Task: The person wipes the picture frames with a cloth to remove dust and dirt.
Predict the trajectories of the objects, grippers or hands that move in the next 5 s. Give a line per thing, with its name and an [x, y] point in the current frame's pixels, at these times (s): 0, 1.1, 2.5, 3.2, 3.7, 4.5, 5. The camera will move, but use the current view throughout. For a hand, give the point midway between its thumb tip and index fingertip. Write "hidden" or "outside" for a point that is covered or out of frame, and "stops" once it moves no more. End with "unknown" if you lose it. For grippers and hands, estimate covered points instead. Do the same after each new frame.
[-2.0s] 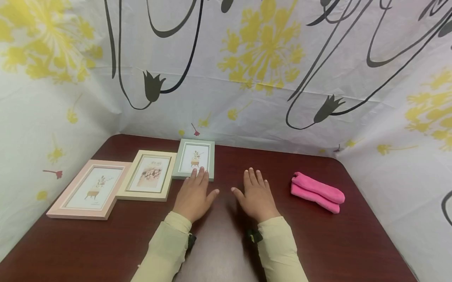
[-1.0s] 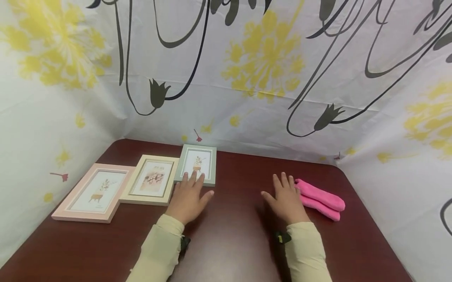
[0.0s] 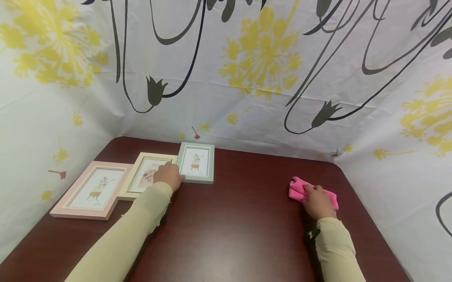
pale green picture frame: [195, 162] [221, 198] [230, 204] stops
pink cloth: [313, 194] [287, 193] [253, 185] [254, 189] [252, 200] [252, 194] [251, 184]
left hand: [184, 175] [205, 218] [211, 213] [214, 208] [214, 208] [212, 208] [212, 211]
right hand: [307, 193] [281, 194] [259, 183] [252, 191] [251, 201] [254, 196] [253, 186]

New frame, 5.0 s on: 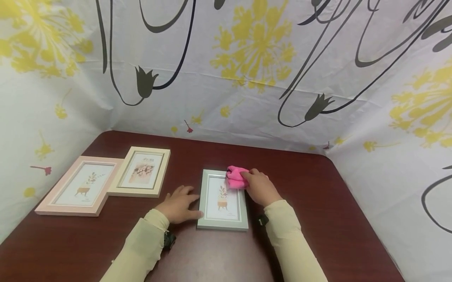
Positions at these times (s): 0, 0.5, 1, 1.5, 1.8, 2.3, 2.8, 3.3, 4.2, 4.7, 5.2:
pink cloth: [244, 178] [245, 202] [245, 203] [243, 179] [243, 188] [246, 212] [244, 185] [243, 192] [244, 207] [226, 169] [226, 174]
right hand: [247, 180] [245, 203] [246, 203] [244, 181] [244, 189] [247, 213] [244, 185] [244, 195] [250, 205] [234, 170] [226, 177]

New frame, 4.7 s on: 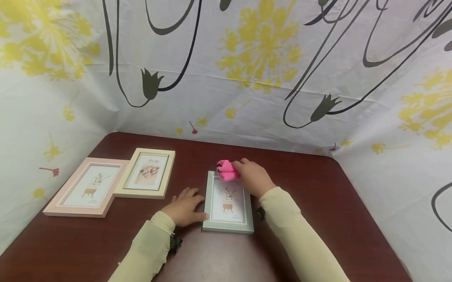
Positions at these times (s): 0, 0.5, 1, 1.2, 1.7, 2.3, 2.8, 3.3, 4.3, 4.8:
pink cloth: [231, 170] [231, 176] [221, 175] [220, 175] [239, 174] [219, 173] [236, 175] [233, 176] [236, 170] [244, 185]
right hand: [239, 172] [231, 179] [221, 177] [221, 177] [240, 175] [221, 176] [234, 178] [232, 179] [245, 172] [248, 188]

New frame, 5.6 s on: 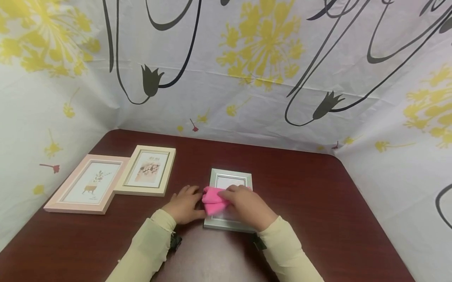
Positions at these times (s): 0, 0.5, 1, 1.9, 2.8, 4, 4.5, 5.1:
pink cloth: [222, 200] [223, 195] [219, 176] [220, 191] [222, 203] [234, 191] [232, 220] [250, 217]
right hand: [228, 201] [227, 198] [225, 180] [225, 193] [226, 209] [241, 191] [231, 223] [251, 221]

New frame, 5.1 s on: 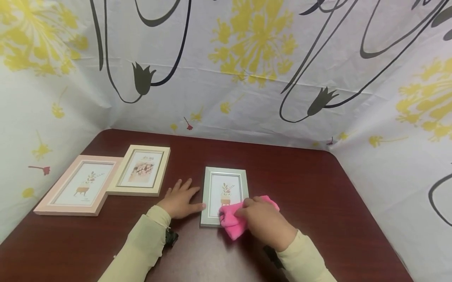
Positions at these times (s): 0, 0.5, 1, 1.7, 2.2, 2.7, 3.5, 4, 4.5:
pink cloth: [245, 215] [221, 219] [245, 218] [223, 220] [237, 219] [224, 220] [291, 194] stops
left hand: [206, 196] [205, 196] [206, 196] [205, 197] [206, 197] [206, 197] [206, 197] [208, 206] [211, 207]
right hand: [246, 219] [223, 223] [246, 222] [225, 223] [237, 221] [228, 224] [296, 197] stops

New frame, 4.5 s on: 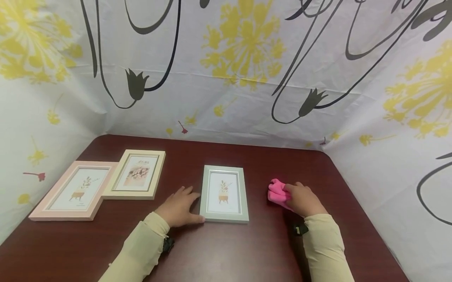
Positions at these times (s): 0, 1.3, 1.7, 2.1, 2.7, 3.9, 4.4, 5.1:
pale green picture frame: [224, 193] [238, 166] [250, 162] [253, 160] [262, 161] [269, 160] stops
pink cloth: [283, 193] [283, 194] [282, 193] [281, 199] [271, 202] stops
pale yellow picture frame: [136, 174] [136, 174] [136, 174] [136, 174] [136, 174] [136, 174] [136, 174] [161, 180]
left hand: [206, 208] [226, 176] [240, 169] [243, 169] [252, 169] [230, 159] [124, 154] [150, 165]
right hand: [289, 197] [289, 197] [289, 197] [288, 203] [275, 206] stops

